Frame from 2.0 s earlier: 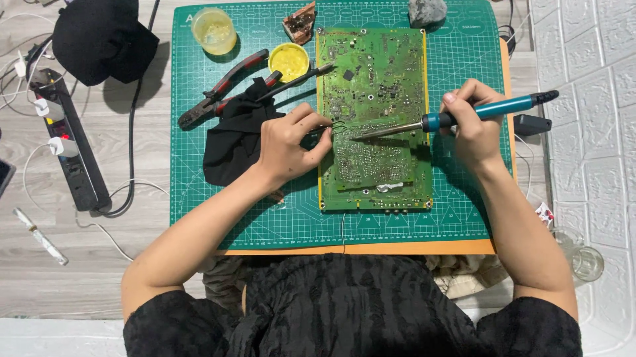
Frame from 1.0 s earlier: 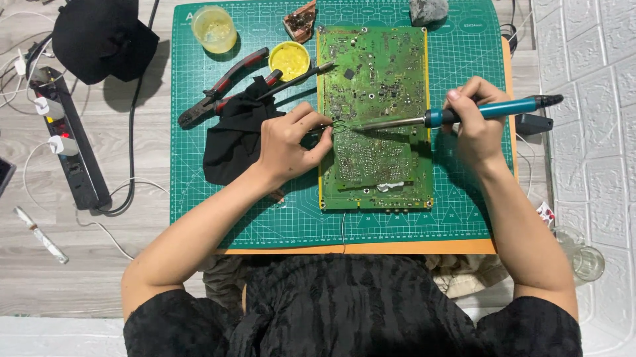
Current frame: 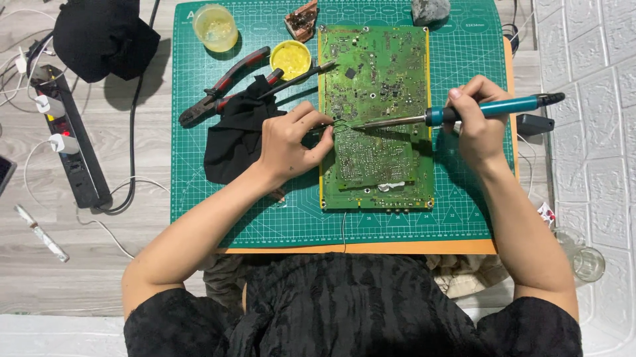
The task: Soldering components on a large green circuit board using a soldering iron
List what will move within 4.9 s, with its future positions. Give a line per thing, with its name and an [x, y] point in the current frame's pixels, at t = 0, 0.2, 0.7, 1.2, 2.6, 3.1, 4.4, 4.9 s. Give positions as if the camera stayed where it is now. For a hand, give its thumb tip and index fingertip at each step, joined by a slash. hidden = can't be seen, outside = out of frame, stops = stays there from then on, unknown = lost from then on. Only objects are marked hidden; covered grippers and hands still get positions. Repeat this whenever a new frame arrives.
teal soldering iron: [458, 113] [459, 114] [458, 112] [461, 112] [473, 109] stops
right hand: [451, 87]/[455, 111] [452, 87]/[457, 110] [453, 86]/[457, 109] [453, 84]/[457, 106] [474, 84]/[482, 105] stops

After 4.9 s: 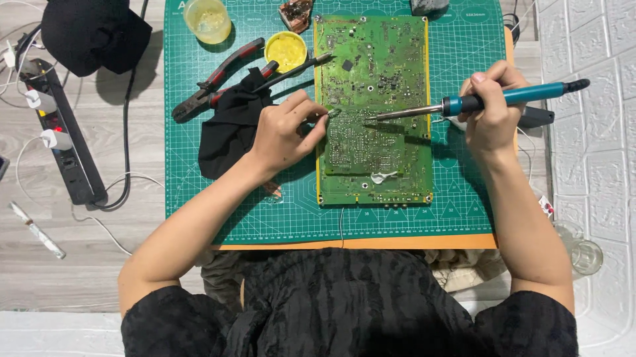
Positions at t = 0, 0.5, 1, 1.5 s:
teal soldering iron: [476, 102] [473, 103] [472, 104] [460, 105]
left hand: [326, 114]/[323, 115] [329, 123]/[324, 116] [336, 138]/[331, 129] [333, 132]/[329, 123]
right hand: [477, 75]/[484, 97] [473, 75]/[481, 96] [471, 75]/[479, 97] [457, 80]/[463, 103]

